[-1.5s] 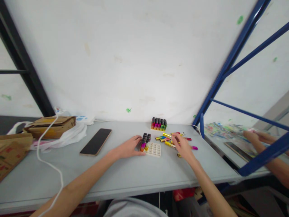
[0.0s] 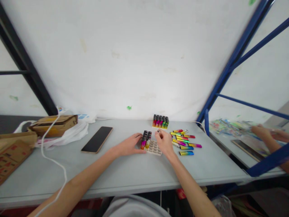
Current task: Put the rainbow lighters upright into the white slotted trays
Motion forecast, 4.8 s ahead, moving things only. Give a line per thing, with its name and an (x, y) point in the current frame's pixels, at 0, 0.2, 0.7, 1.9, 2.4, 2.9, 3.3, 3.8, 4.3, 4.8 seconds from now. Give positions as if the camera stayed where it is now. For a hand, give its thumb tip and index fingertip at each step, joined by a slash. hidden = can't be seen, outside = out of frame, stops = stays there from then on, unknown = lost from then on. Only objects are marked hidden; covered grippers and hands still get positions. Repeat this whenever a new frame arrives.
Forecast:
silver and gold lighter: (159, 132) (156, 130) (146, 146) (144, 146) stops
red and gold lighter: hidden hidden hidden hidden (167, 135) (166, 128) (162, 129) (164, 134) (159, 133) (153, 138)
right hand: (155, 130)/(160, 138) (153, 129)/(154, 135) (147, 144)/(150, 147) (170, 134)/(168, 133) (169, 135)/(168, 135) (168, 124)/(165, 126) (162, 124)/(160, 132) (162, 127)/(163, 137) (158, 126)/(155, 133) (153, 133)/(156, 132)

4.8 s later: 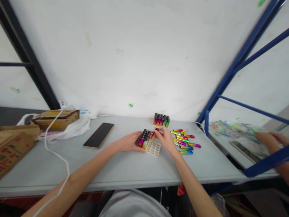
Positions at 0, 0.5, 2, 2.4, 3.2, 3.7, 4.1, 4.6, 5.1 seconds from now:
blue and gold lighter: hidden hidden (160, 128) (162, 133) (170, 127) (166, 131) (165, 131) (164, 129) (156, 137)
right hand: (155, 131)/(157, 130) (153, 134)/(157, 134) (164, 135)/(161, 128) (165, 135)/(163, 134) (169, 121)/(169, 124) (165, 124)/(165, 134) (163, 125)/(163, 134) (164, 122)/(159, 127) (155, 134)/(157, 135)

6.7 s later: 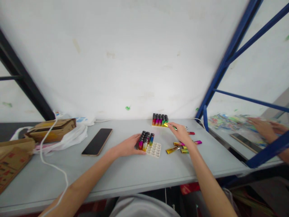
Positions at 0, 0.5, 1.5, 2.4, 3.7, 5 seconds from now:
green and gold lighter: (170, 126) (160, 131) (160, 133) (151, 142) (150, 140) (150, 143)
silver and gold lighter: (172, 150) (172, 150) (172, 150) (172, 150) hidden (162, 125)
right hand: (168, 125)/(166, 124) (156, 125)/(156, 131) (154, 130)/(158, 138) (149, 141)/(148, 140) (151, 142)/(150, 142) (161, 127)/(161, 124)

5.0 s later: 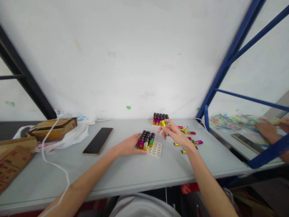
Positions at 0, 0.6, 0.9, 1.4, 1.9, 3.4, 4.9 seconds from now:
silver and gold lighter: (163, 125) (155, 127) (160, 130) (158, 128) (159, 130) (150, 144) (151, 143)
right hand: (162, 127)/(161, 124) (156, 126)/(154, 123) (158, 123)/(158, 129) (153, 126)/(157, 135) (154, 129)/(159, 138) (152, 143)/(157, 148) (177, 127)/(176, 127)

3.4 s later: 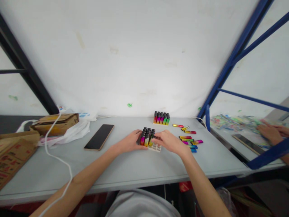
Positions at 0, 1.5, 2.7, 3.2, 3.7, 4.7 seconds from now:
red and gold lighter: (178, 126) (177, 125) (165, 127) (164, 127) (162, 122) (151, 142)
right hand: (152, 140)/(158, 146) (178, 125)/(177, 126) (158, 125)/(162, 133) (159, 124)/(162, 133) (160, 122)/(159, 128) (151, 142)/(151, 139)

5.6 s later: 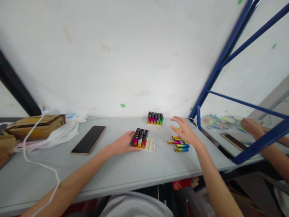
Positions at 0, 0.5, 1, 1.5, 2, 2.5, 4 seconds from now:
silver and gold lighter: (173, 129) (172, 130) (163, 132) (166, 132) (168, 122) (163, 124) (150, 130)
bunch of rainbow lighters: (181, 142) (177, 137) (165, 142) (168, 143) stops
right hand: (170, 129)/(169, 123) (173, 132)/(173, 126) (163, 138)/(161, 131) (167, 132)/(167, 133) (169, 119)/(167, 121) (164, 118)/(161, 127) (150, 128)/(149, 132)

